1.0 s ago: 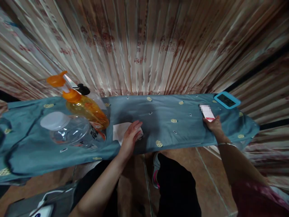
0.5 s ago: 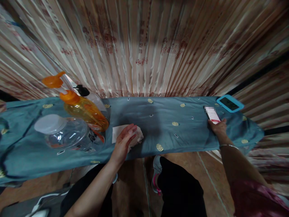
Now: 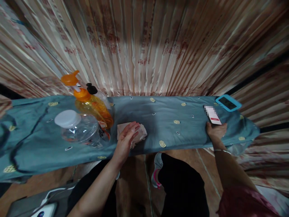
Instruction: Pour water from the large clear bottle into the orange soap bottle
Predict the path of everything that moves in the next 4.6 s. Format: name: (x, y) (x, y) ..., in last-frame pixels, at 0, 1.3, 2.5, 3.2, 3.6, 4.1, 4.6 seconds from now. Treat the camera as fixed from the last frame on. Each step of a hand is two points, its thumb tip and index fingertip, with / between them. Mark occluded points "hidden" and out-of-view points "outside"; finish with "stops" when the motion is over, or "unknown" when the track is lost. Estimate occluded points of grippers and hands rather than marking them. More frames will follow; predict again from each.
large clear plastic bottle: (88, 131) (88, 131) (93, 136) (122, 125) (123, 126) (124, 126) (122, 127)
white bottle cap: (67, 118) (67, 118) (80, 119) (119, 107) (121, 111) (124, 112) (120, 115)
white paper tissue: (132, 133) (131, 136) (129, 134) (134, 137) (133, 140) (131, 142) (131, 142)
left hand: (135, 127)/(136, 124) (101, 132)/(17, 129) (105, 135)/(75, 125) (131, 126)/(115, 112) (133, 131)/(112, 113) (135, 133)/(110, 114) (133, 133)/(115, 117)

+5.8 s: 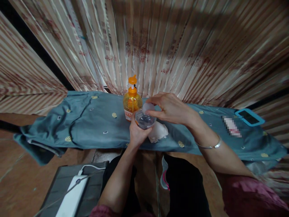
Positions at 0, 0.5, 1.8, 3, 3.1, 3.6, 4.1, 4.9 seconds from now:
large clear plastic bottle: (144, 120) (144, 120) (140, 119) (140, 119) (140, 119) (140, 119) (138, 116) (136, 115)
white bottle cap: (148, 108) (148, 107) (173, 128) hidden hidden (173, 128) stops
orange soap bottle: (132, 104) (132, 104) (132, 104) (131, 101) (131, 101) (139, 98) (148, 105) (162, 118)
orange pump dispenser with tube: (132, 86) (132, 86) (132, 86) (132, 86) (132, 86) (143, 80) (154, 88) (172, 100)
left hand: (151, 126)/(138, 112) (151, 126)/(137, 112) (147, 124)/(132, 111) (147, 125)/(131, 112) (147, 125)/(131, 112) (147, 125)/(132, 112) (146, 121)/(130, 110) (147, 120)/(122, 105)
right hand: (147, 112)/(147, 107) (147, 111)/(146, 104) (171, 130)/(174, 123) (132, 106)/(139, 103) (131, 106)/(138, 103) (140, 102)/(143, 99) unknown

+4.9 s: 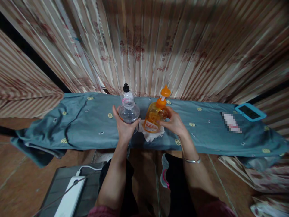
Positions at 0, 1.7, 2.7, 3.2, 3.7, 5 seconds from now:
orange soap bottle: (156, 116) (156, 117) (157, 119) (158, 121) stops
orange pump dispenser with tube: (163, 98) (167, 101) (168, 103) (173, 107) (174, 108) (176, 108)
left hand: (141, 119)/(114, 105) (162, 125)/(151, 113) (162, 129)/(150, 112) (164, 131)/(153, 115) (164, 131)/(154, 115) (164, 130)/(155, 116)
right hand: (157, 122)/(159, 109) (159, 112)/(162, 103) (159, 113)/(166, 102) (164, 119)/(167, 103) (165, 120)/(166, 107) (165, 119)/(169, 110)

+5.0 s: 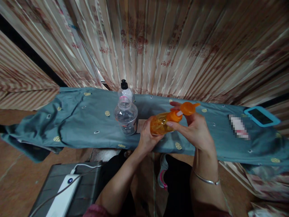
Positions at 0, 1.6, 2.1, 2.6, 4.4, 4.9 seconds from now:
orange soap bottle: (161, 124) (161, 123) (160, 120) (160, 121) hidden (157, 119)
orange pump dispenser with tube: (181, 113) hidden (209, 129) (195, 123) stops
left hand: (165, 134)/(156, 117) (163, 132)/(154, 115) (164, 131)/(152, 112) (163, 132)/(151, 112) (135, 130)/(98, 113) (138, 120)/(115, 107)

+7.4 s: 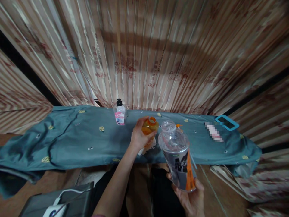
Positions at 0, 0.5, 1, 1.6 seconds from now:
right hand: (194, 179)/(182, 167) (189, 173)/(180, 164) (188, 170)/(180, 164) (193, 172)/(185, 165)

